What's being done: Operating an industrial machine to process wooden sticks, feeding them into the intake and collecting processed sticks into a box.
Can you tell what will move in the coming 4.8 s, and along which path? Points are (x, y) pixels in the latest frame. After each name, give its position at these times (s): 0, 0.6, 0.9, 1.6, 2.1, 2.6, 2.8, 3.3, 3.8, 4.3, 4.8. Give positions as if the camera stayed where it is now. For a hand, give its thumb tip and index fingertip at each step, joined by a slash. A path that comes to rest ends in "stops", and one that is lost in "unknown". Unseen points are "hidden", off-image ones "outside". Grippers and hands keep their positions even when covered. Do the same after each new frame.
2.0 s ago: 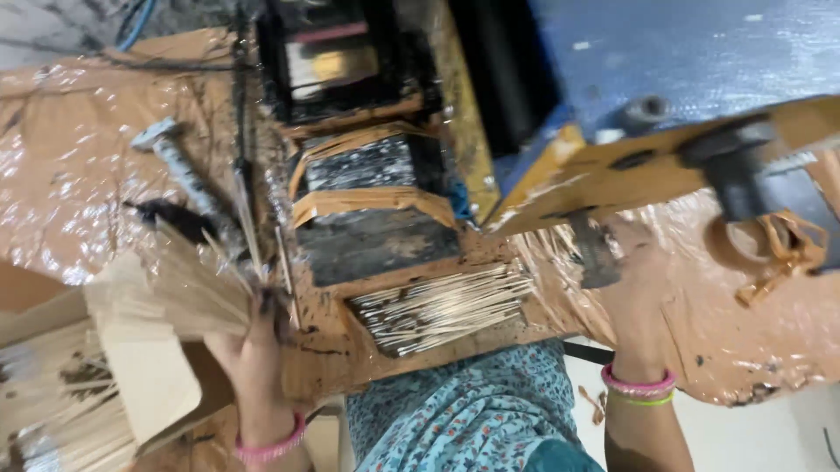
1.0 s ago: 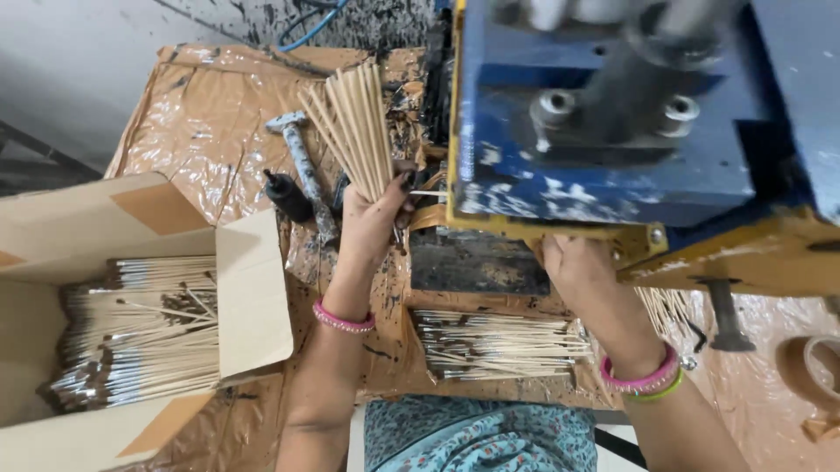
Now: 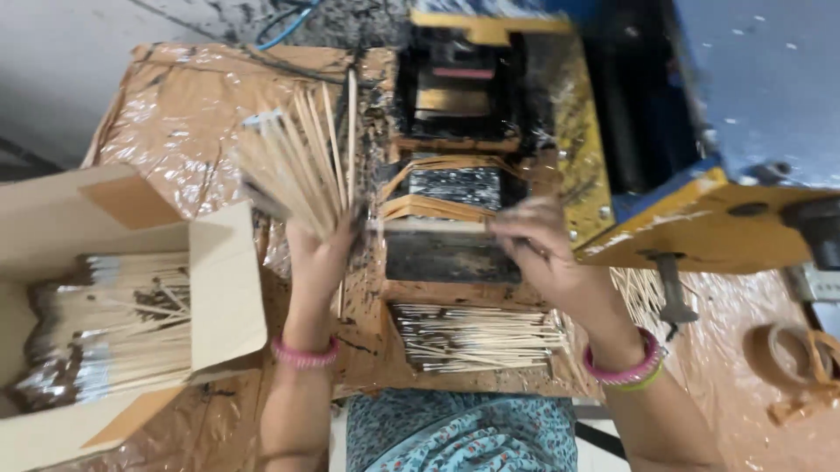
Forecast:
bunch of wooden brush sticks: (299, 173) (341, 127) (300, 225) (326, 126) (337, 138) (273, 300) (395, 327) (326, 118) (324, 131) (443, 289) (290, 236)
thin wooden brush stick: (436, 226) (409, 182) (532, 212) hidden hidden hidden hidden hidden hidden hidden hidden
thin wooden brush stick: hidden hidden hidden (445, 191) (416, 188) hidden hidden hidden hidden hidden hidden
left hand: (357, 210)/(357, 205) (384, 169)/(391, 160) (346, 244)/(340, 230) (365, 178)/(372, 174) (380, 176)/(390, 168) (330, 303)/(333, 296) (391, 306)/(393, 298) (372, 164)/(382, 159) (370, 176)/(379, 163) (420, 307)/(422, 300) (348, 247)/(348, 229)
right hand: (513, 239)/(498, 221) (527, 212)/(522, 207) (608, 270)/(608, 267) (514, 214)/(498, 195) (526, 223)/(524, 223) (628, 283)/(636, 269) (564, 308)/(562, 292) (513, 195)/(489, 175) (538, 207)/(528, 192) (595, 307)/(595, 290) (482, 279)/(474, 247)

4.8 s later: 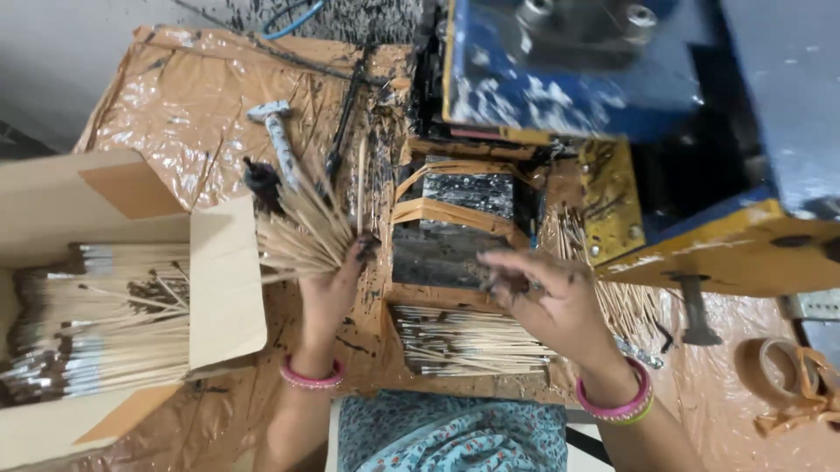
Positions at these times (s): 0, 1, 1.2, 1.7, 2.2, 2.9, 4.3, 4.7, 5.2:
bunch of wooden brush sticks: (304, 233) (351, 179) (352, 118) (379, 107) (298, 221) (333, 116) (385, 193) (356, 119) (331, 132)
thin wooden brush stick: hidden (464, 237) (460, 187) hidden hidden hidden hidden hidden hidden
thin wooden brush stick: hidden hidden hidden hidden hidden hidden (486, 242) (446, 177) (459, 185)
left hand: (362, 247)/(362, 230) (393, 221)/(400, 210) (388, 166)/(395, 160) (415, 160)/(424, 162) (351, 229)/(360, 227) (385, 170)/(392, 175) (399, 233)/(409, 225) (398, 178)/(400, 180) (383, 175)/(386, 178)
right hand: (497, 290)/(491, 257) (538, 256)/(533, 241) (544, 210)/(516, 193) (554, 231)/(549, 204) (640, 307)/(643, 292) (532, 216)/(517, 199) (561, 255)/(557, 240) (545, 221)/(535, 205) (535, 215)/(522, 194)

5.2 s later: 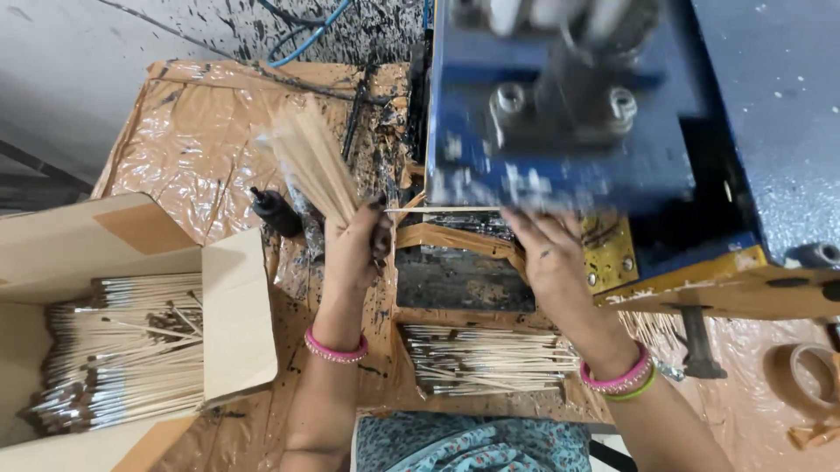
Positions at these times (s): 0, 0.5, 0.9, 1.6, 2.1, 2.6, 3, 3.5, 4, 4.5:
bunch of wooden brush sticks: (319, 165) (325, 157) (351, 151) (311, 312) (417, 291) (343, 140) (317, 192) (473, 341) (347, 140) (321, 177)
thin wooden brush stick: hidden hidden hidden hidden (497, 304) (451, 204) (475, 233) hidden hidden hidden
left hand: (373, 204)/(377, 206) (381, 200)/(383, 208) (393, 202)/(396, 204) (355, 319)/(355, 306) (411, 321)/(412, 307) (383, 186)/(394, 174) (366, 231)/(370, 222) (430, 340)/(429, 338) (388, 194)/(392, 187) (368, 220)/(372, 216)
right hand: (527, 234)/(513, 213) (517, 227)/(503, 209) (537, 241)/(525, 215) (609, 310)/(614, 288) (527, 314)/(525, 292) (526, 236)/(508, 214) (568, 256)/(557, 236) (545, 334)/(551, 337) (529, 221)/(499, 203) (547, 238)/(532, 223)

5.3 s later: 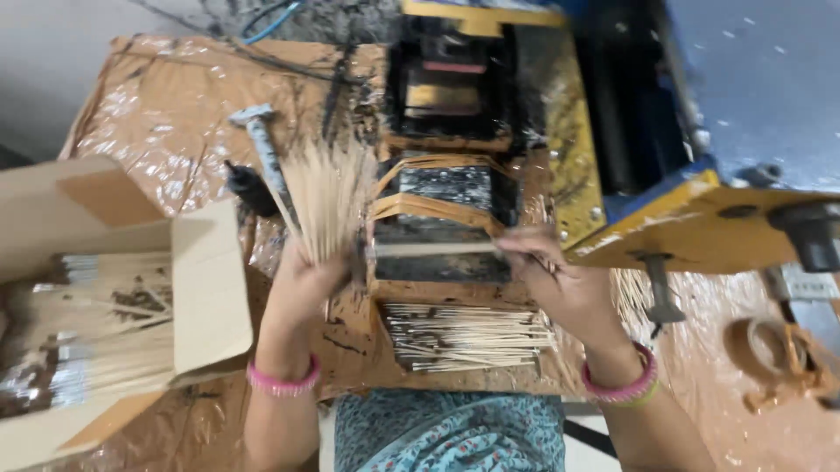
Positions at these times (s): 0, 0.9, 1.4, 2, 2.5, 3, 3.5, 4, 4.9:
bunch of wooden brush sticks: (323, 203) (292, 312) (335, 264) (320, 123) (235, 261) (351, 226) (279, 272) (363, 237) (318, 114)
thin wooden brush stick: hidden hidden (434, 275) (400, 179) hidden hidden hidden hidden hidden
thin wooden brush stick: hidden hidden hidden hidden hidden hidden hidden (451, 261) (483, 210)
left hand: (348, 239)/(359, 237) (331, 308)/(331, 290) (357, 291)/(363, 283) (368, 170)/(369, 176) (302, 272)/(305, 263) (359, 272)/(369, 271) (319, 300)/(327, 287) (368, 272)/(377, 275) (366, 168)/(370, 174)
right hand: (519, 259)/(504, 245) (589, 272)/(586, 254) (498, 272)/(490, 257) (508, 215)/(503, 213) (621, 274)/(625, 274) (519, 265)/(513, 243) (474, 304)/(464, 280) (507, 264)/(503, 251) (513, 195)/(509, 169)

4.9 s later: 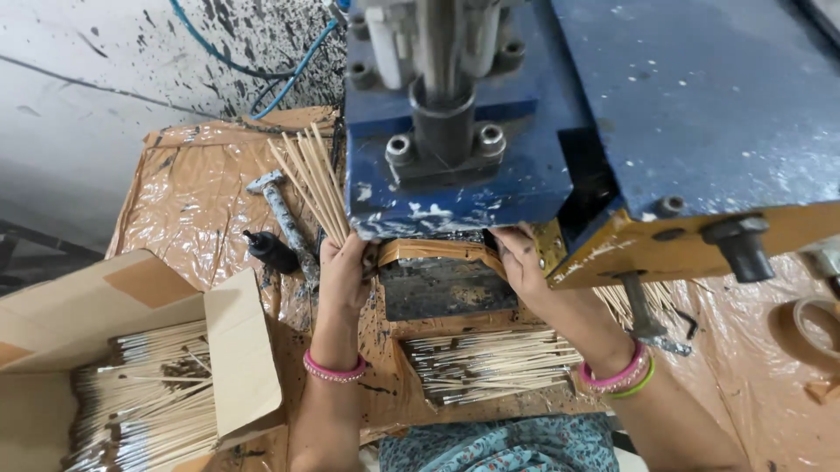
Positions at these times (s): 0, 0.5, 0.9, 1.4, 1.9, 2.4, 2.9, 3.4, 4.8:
bunch of wooden brush sticks: (315, 186) (271, 279) (463, 365) (316, 186) (319, 211) (411, 352) (305, 179) (327, 216) (321, 190)
thin wooden brush stick: (477, 262) (491, 232) hidden hidden hidden hidden hidden hidden hidden
thin wooden brush stick: hidden hidden hidden (427, 226) (453, 225) hidden hidden hidden hidden
left hand: (365, 228)/(369, 234) (316, 301)/(320, 295) (413, 368)/(414, 365) (361, 229)/(365, 236) (365, 239)/(370, 241) (384, 357)/(383, 369) (352, 231)/(358, 238) (372, 248)/(382, 256) (366, 224)/(370, 234)
right hand: (506, 242)/(498, 217) (574, 279)/(580, 257) (547, 351)/(549, 343) (485, 233)/(469, 220) (533, 248)/(520, 230) (540, 344)/(542, 307) (492, 239)/(463, 224) (522, 253)/(519, 251) (508, 242)/(496, 232)

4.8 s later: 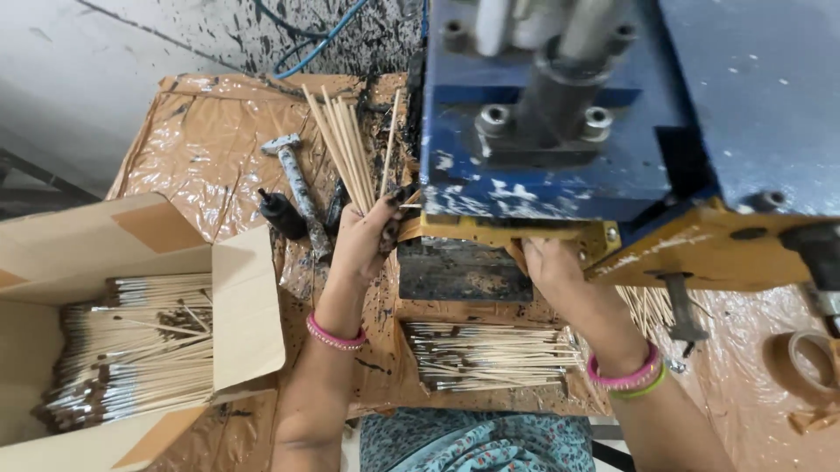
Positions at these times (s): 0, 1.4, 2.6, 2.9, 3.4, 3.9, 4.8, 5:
bunch of wooden brush sticks: (349, 155) (331, 140) (297, 175) (350, 133) (312, 220) (418, 298) (344, 220) (293, 315)
thin wooden brush stick: hidden hidden (427, 227) (455, 194) (516, 233) hidden hidden hidden
thin wooden brush stick: hidden hidden hidden hidden hidden (495, 302) (458, 222) (597, 325)
left hand: (390, 196)/(392, 207) (376, 189)/(377, 200) (354, 218)/(362, 229) (392, 183)/(395, 188) (336, 257)/(350, 249) (401, 318)/(398, 316) (374, 256)/(383, 252) (335, 329)/(332, 313)
right hand: (530, 233)/(520, 222) (519, 232)/(508, 218) (498, 246)/(484, 229) (529, 221)/(509, 201) (599, 270)/(599, 261) (526, 310)/(521, 294) (547, 244)/(541, 231) (617, 280)/(612, 274)

